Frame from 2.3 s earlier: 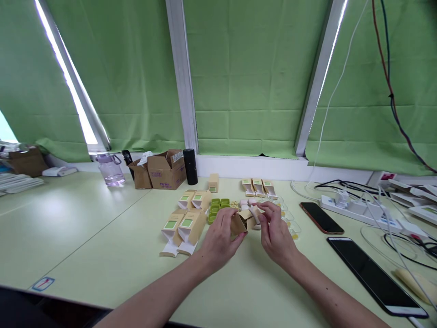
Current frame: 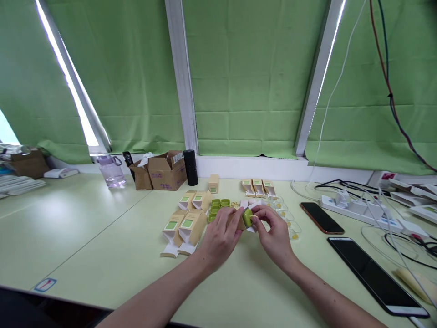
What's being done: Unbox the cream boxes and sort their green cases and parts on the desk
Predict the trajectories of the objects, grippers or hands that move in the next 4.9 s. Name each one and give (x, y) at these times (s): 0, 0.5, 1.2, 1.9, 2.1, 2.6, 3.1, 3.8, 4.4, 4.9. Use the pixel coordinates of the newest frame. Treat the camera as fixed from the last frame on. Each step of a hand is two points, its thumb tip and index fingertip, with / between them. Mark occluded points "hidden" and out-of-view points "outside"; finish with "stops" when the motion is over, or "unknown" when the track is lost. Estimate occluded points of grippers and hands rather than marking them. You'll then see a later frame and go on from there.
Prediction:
cream box with green label: (240, 218) (239, 216) (225, 202) (224, 205) (229, 209) (241, 216) (248, 208) stops
green case with clear cover: (248, 218) (254, 216) (250, 230) (247, 239) stops
left hand: (239, 227)/(244, 207) (235, 224)/(241, 205) (223, 205)/(216, 189) (222, 205)/(226, 199) (225, 205)/(229, 201) (232, 208)/(233, 202) (241, 226)/(239, 203) stops
right hand: (253, 216)/(254, 222) (262, 208)/(262, 213) (252, 219)/(253, 225) (249, 231)/(246, 228) (247, 225)/(245, 218) (248, 223)/(243, 217) (254, 215)/(249, 210) (249, 220)/(248, 212) (250, 219)/(249, 212) (251, 217)/(250, 211)

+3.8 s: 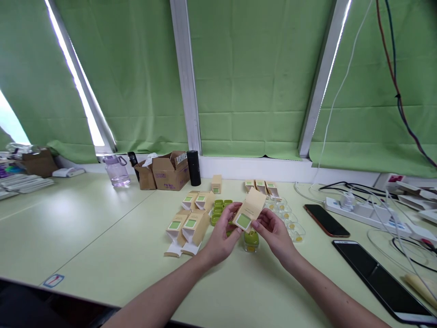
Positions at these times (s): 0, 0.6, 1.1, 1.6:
left hand: (246, 226)/(242, 205) (245, 228)/(242, 205) (246, 225)/(244, 204) (243, 238)/(245, 203)

